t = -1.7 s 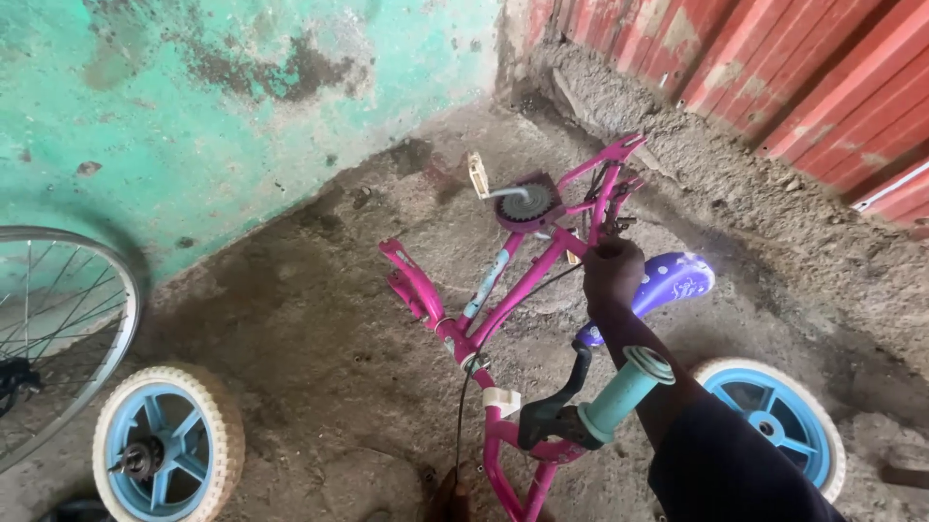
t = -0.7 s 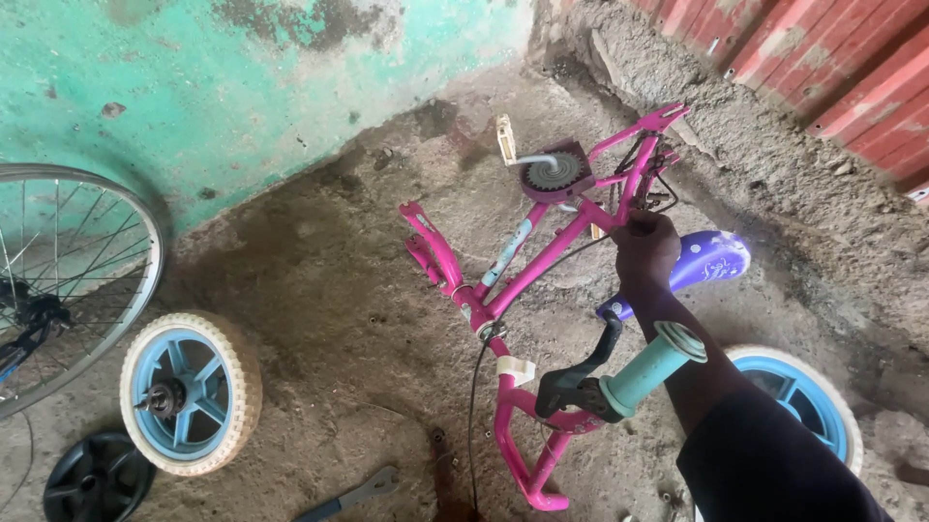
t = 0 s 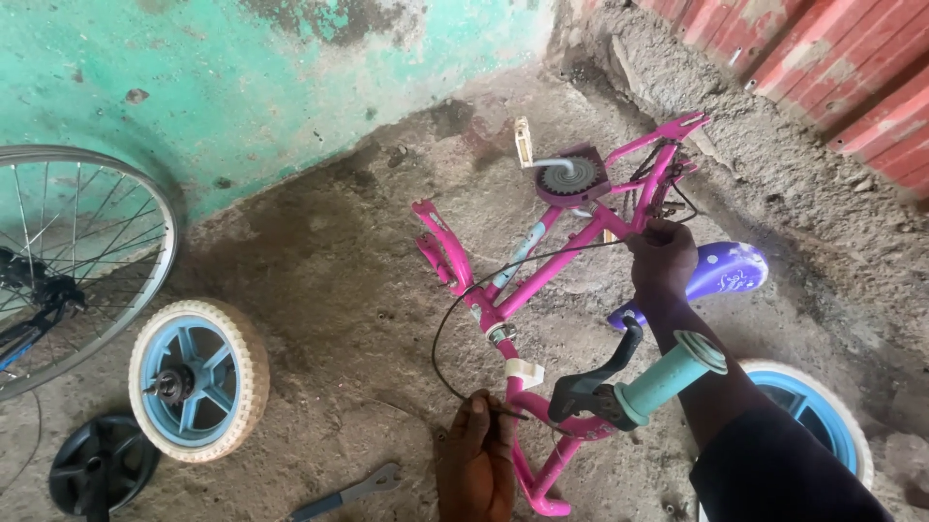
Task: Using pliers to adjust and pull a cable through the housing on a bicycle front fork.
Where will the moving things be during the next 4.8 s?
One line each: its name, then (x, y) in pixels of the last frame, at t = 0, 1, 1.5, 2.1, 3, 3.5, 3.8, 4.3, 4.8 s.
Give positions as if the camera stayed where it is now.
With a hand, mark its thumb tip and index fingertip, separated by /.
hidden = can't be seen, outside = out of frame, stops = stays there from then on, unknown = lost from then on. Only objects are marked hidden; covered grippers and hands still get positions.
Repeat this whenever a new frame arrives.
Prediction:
long black cable housing: (453, 304) (470, 306) (473, 305) (479, 300) (484, 306) (488, 295) (488, 297) (477, 302) (510, 301)
left hand: (476, 408)/(485, 398) (527, 420)/(529, 412) (526, 419)/(531, 410) (505, 424)/(518, 416) (524, 444)/(533, 440) (524, 442)/(538, 440) (527, 444)/(539, 441) (504, 461)/(510, 449) (388, 381)/(357, 348)
right hand: (629, 239)/(650, 226) (630, 243)/(650, 231) (630, 245)/(649, 232) (637, 242)/(647, 233) (631, 245)/(649, 229) (633, 249)/(637, 227) (633, 255)/(636, 232) (655, 239)/(650, 221) (715, 253)/(707, 234)

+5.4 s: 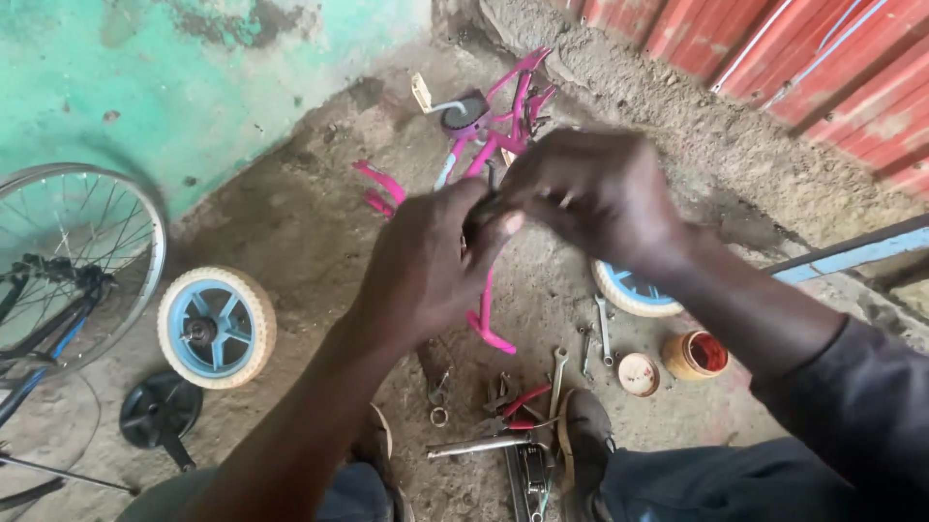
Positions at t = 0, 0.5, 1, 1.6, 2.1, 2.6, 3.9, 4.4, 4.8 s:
long black cable housing: (479, 225) (325, 295) (476, 207) (476, 207) (478, 210) (473, 215) (496, 221) (496, 224) (482, 218)
red-handled pliers: (515, 410) (505, 386) (502, 409) (514, 267) (500, 246) (497, 245) (497, 257) (500, 256) (514, 232)
left hand: (508, 223)/(490, 234) (439, 215)/(435, 242) (465, 225)/(457, 248) (462, 222)/(460, 237) (465, 229)/(459, 251) (466, 226)/(472, 259) (494, 239)/(480, 257) (496, 247)/(478, 264) (474, 232)/(482, 226)
right hand: (504, 184)/(512, 205) (511, 372)/(515, 367) (523, 410)/(519, 409) (520, 312)/(489, 265) (498, 286)/(485, 292) (497, 273)/(489, 290) (495, 290)/(494, 290) (505, 287)/(508, 284) (513, 265)/(529, 268)

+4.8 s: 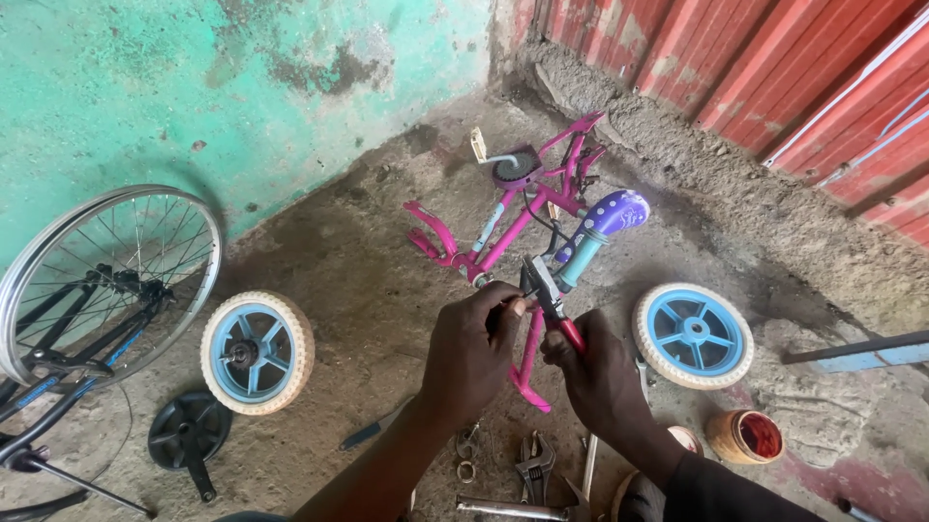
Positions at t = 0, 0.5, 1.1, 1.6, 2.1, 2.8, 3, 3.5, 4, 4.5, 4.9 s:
long black cable housing: (528, 296) (527, 300) (526, 302) (533, 309) (550, 310) (555, 311) (539, 268) (505, 270) (554, 303) (541, 418) (556, 421)
red-handled pliers: (553, 307) (549, 312) (547, 315) (540, 329) (557, 327) (554, 334) (554, 311) (550, 318) (627, 265) (619, 281) (619, 281)
left hand: (520, 308)/(527, 302) (519, 314)/(524, 299) (521, 314)/(524, 310) (541, 312)/(530, 314) (565, 323)/(537, 317) (573, 329)/(535, 324) (542, 307)/(530, 265) (501, 287)/(502, 279) (534, 312)/(541, 318) (549, 317)/(547, 322) (547, 324)/(546, 316)
right hand: (552, 340)/(566, 343) (542, 349)/(546, 366) (540, 353)/(548, 366) (538, 353)/(539, 314) (559, 358)/(566, 367) (536, 369)/(546, 381) (541, 337)/(545, 367) (547, 367)/(531, 344) (582, 292)/(586, 270) (581, 302)/(566, 312) (578, 307)/(567, 314)

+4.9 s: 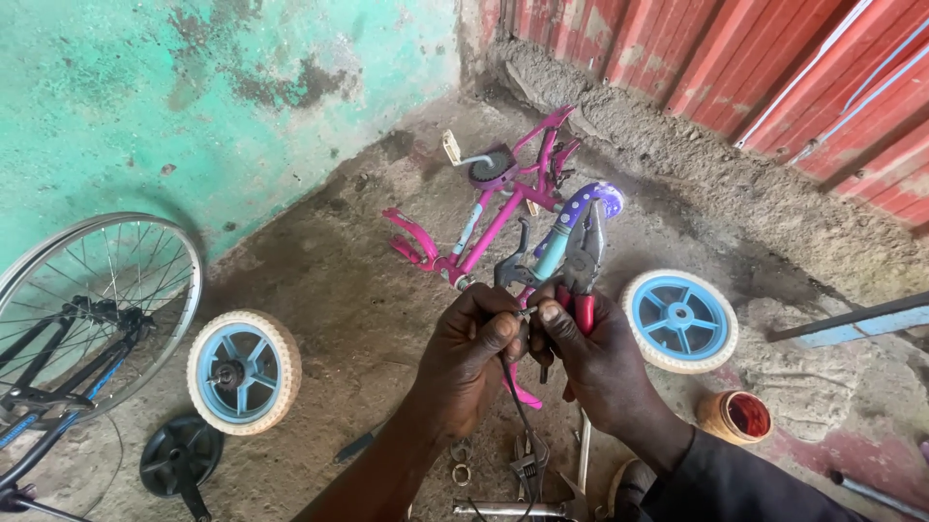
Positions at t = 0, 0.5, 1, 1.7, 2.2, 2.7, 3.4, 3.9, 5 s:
long black cable housing: (525, 421) (492, 421) (527, 327) (453, 377) (484, 401) (496, 407) (499, 407) (498, 400) (512, 411)
red-handled pliers: (581, 276) (587, 283) (620, 303) (579, 287) (546, 301) (555, 313) (561, 315) (555, 314) (543, 309)
short black cable housing piece: hidden hidden (557, 321) (650, 351) (716, 372) stops
left hand: (508, 325)/(508, 317) (507, 326)/(508, 311) (528, 334)/(523, 331) (486, 295)/(484, 288) (513, 310)/(506, 304) (511, 320)/(505, 300) (516, 321)/(511, 302) (522, 318)/(515, 310) (519, 314)/(513, 306)
right hand: (542, 305)/(533, 313) (542, 321)/(533, 311) (563, 330)/(570, 314) (583, 333)/(579, 326) (535, 345)/(527, 332) (569, 330)/(571, 258) (591, 334)/(558, 274) (563, 344)/(560, 276) (551, 336)/(551, 299)

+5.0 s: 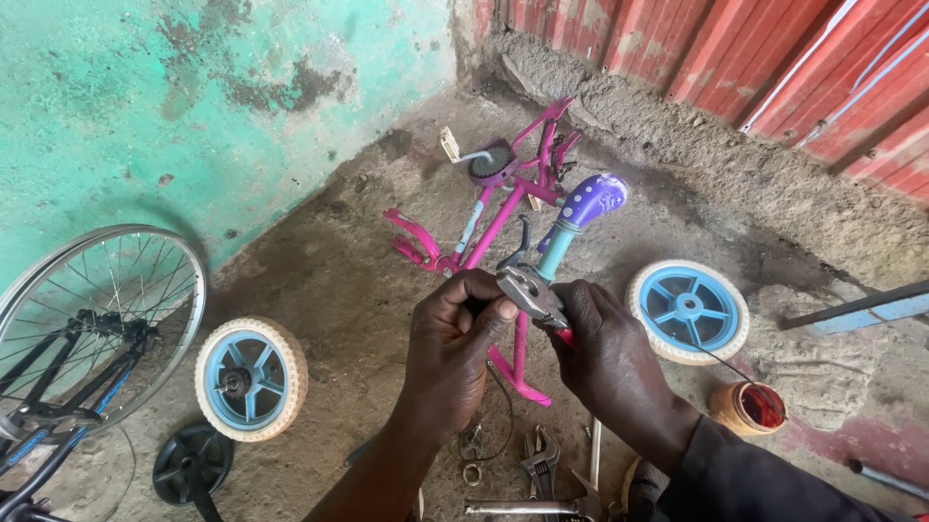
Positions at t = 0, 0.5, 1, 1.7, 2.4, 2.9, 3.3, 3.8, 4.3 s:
long black cable housing: (509, 413) (505, 428) (528, 423) (500, 300) (512, 302) (519, 413) (506, 396) (522, 418) (538, 346)
red-handled pliers: (541, 306) (530, 304) (523, 290) (556, 259) (597, 276) (565, 305) (566, 300) (571, 295) (618, 278)
left hand: (515, 313)/(508, 305) (531, 318)/(519, 247) (520, 285)/(517, 269) (519, 283)/(507, 240) (508, 307)/(512, 296) (484, 289)/(491, 284) (511, 305)/(512, 302) (514, 312)/(523, 313) (534, 353)/(528, 331)
right hand: (550, 333)/(549, 296) (546, 329)/(539, 320) (522, 309)/(545, 305) (539, 287)/(533, 312) (566, 316)/(545, 296) (541, 334)/(536, 315) (546, 330)/(535, 294) (547, 326)/(550, 326) (552, 348)/(558, 333)

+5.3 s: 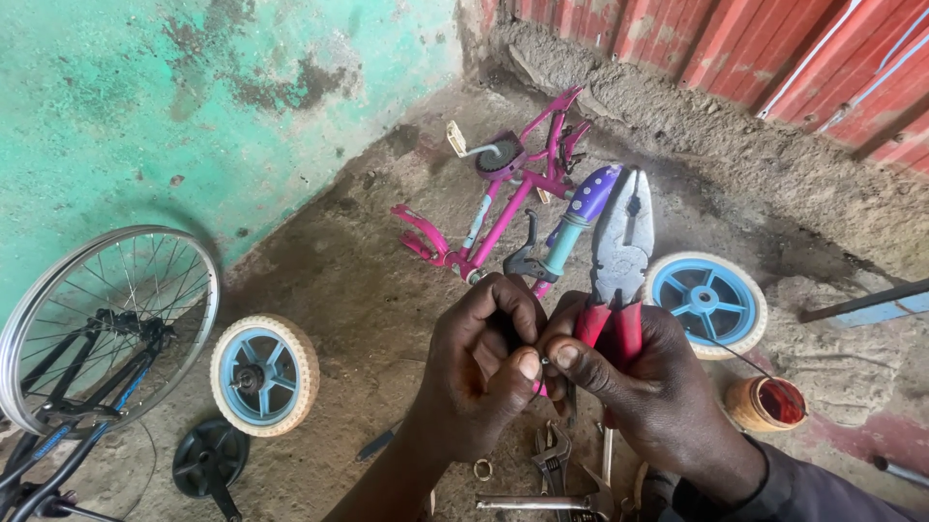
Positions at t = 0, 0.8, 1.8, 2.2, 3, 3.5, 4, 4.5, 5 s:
long black cable housing: (543, 365) (509, 266) (522, 308) (519, 315) (531, 312) (527, 304) (522, 289) stops
red-handled pliers: (620, 276) (563, 283) (561, 316) (558, 322) (558, 312) (567, 316) (559, 309) stops
left hand: (543, 358)/(529, 341) (510, 280)/(527, 279) (519, 312)/(517, 314) (514, 314)/(510, 315) (528, 316)/(527, 323) (525, 309)/(515, 320) (513, 298)/(509, 307) stops
right hand: (556, 350)/(549, 362) (575, 320)/(561, 265) (570, 340)/(584, 247) (571, 345)/(578, 258) (564, 341)/(551, 287) (552, 367)/(548, 366) (546, 368)/(539, 363) (543, 367)/(547, 374) (544, 370)/(549, 357)

